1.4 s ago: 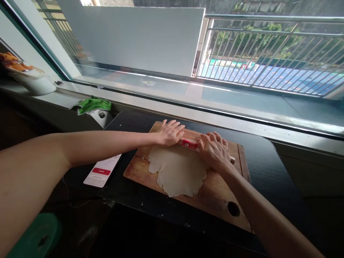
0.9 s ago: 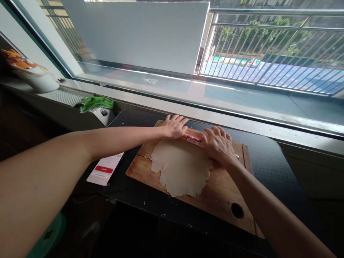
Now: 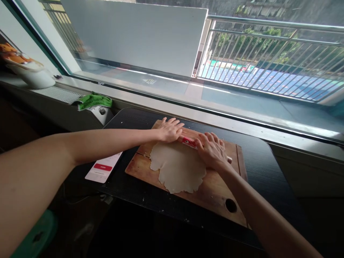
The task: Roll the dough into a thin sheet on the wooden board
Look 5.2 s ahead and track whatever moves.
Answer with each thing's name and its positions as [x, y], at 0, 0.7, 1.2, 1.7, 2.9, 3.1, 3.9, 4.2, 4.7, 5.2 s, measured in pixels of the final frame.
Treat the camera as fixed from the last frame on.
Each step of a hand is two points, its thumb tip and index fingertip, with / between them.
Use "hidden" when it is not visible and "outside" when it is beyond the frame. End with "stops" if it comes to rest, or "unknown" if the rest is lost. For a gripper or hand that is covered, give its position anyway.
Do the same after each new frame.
wooden rolling pin with red label: [191, 143] [196, 144] [195, 144] [196, 145] [192, 146] [194, 144] [191, 147] [195, 139] stops
left hand: [182, 128]/[184, 123] [183, 129]/[187, 118] [189, 128]/[187, 119] [189, 126]/[187, 117] [186, 130]/[187, 122] [185, 129]/[188, 121] [184, 132]/[184, 125] [186, 120]/[185, 112] [185, 118]/[183, 111] [185, 118]/[182, 111]
right hand: [197, 136]/[198, 134] [210, 133]/[211, 130] [205, 137]/[205, 133] [207, 134]/[210, 129] [202, 139]/[203, 131] [203, 135]/[206, 127] unknown

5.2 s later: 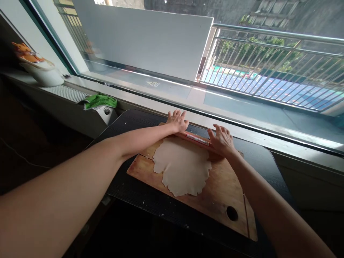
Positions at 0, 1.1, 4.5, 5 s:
wooden rolling pin with red label: [197, 140] [197, 142] [244, 173] [242, 171]
left hand: [188, 121]/[186, 114] [186, 124]/[185, 118] [166, 152]/[164, 151] [169, 146]/[170, 140]
right hand: [208, 130]/[211, 126] [206, 134]/[208, 130] [198, 138]/[201, 134] [204, 144]/[202, 144]

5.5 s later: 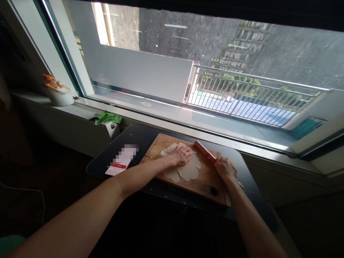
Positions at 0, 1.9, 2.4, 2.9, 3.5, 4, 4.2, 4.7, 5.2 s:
wooden rolling pin with red label: [216, 161] [205, 162] [207, 167] [201, 168] hidden hidden hidden hidden hidden
left hand: [189, 157]/[191, 154] [167, 143]/[168, 146] [167, 152]/[167, 148] [165, 153]/[167, 149] [164, 152]/[166, 148] stops
right hand: [219, 155]/[217, 158] [207, 156]/[207, 163] [177, 151]/[178, 146] [177, 149]/[177, 144] [177, 146]/[178, 141] [177, 146]/[178, 140] [178, 148]/[176, 142] [177, 147]/[176, 142] [175, 148]/[175, 142]

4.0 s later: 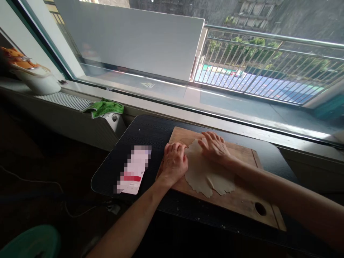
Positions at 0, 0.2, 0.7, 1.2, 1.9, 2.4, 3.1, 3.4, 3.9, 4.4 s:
right hand: [200, 144]/[199, 135] [200, 147]/[197, 139] [200, 146]/[196, 138] [197, 148]/[196, 139] [199, 142]/[199, 130] [199, 146]/[197, 135] [200, 140]/[199, 128] [197, 149]/[194, 137] [198, 144]/[197, 132] [199, 142]/[198, 129]

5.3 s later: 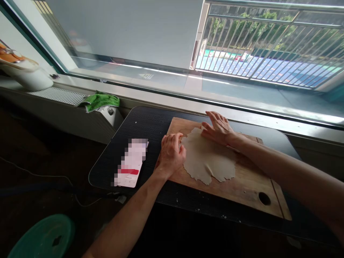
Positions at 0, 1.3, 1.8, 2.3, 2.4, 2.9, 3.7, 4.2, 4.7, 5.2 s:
wooden rolling pin with red label: [235, 147] hidden hidden [252, 150] [251, 150] [242, 153] [240, 156] [229, 147] [230, 158] [229, 157]
pale flat sheet of dough: [207, 157] hidden [202, 146] [200, 155] [198, 152] [202, 158] [199, 158] stops

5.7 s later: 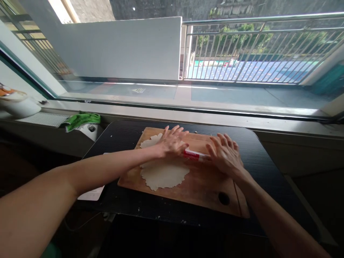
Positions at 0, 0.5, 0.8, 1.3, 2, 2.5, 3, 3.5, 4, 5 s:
wooden rolling pin with red label: [199, 156] [199, 154] [199, 158] [198, 156] [199, 145] stops
left hand: [186, 143]/[187, 132] [187, 144]/[186, 133] [187, 152]/[188, 140] [188, 152]/[189, 141] [186, 130]/[184, 122] [185, 127]/[182, 119] [186, 128]/[183, 121] [187, 129]/[183, 122] [185, 128]/[181, 122] [185, 127]/[185, 120]
right hand: [209, 144]/[210, 137] [209, 142]/[210, 135] [207, 147]/[208, 139] [206, 145]/[207, 138] [205, 128]/[209, 125] [205, 127]/[209, 124] [205, 129]/[209, 125] [205, 130]/[209, 126] [206, 129]/[210, 127] [205, 129]/[208, 126]

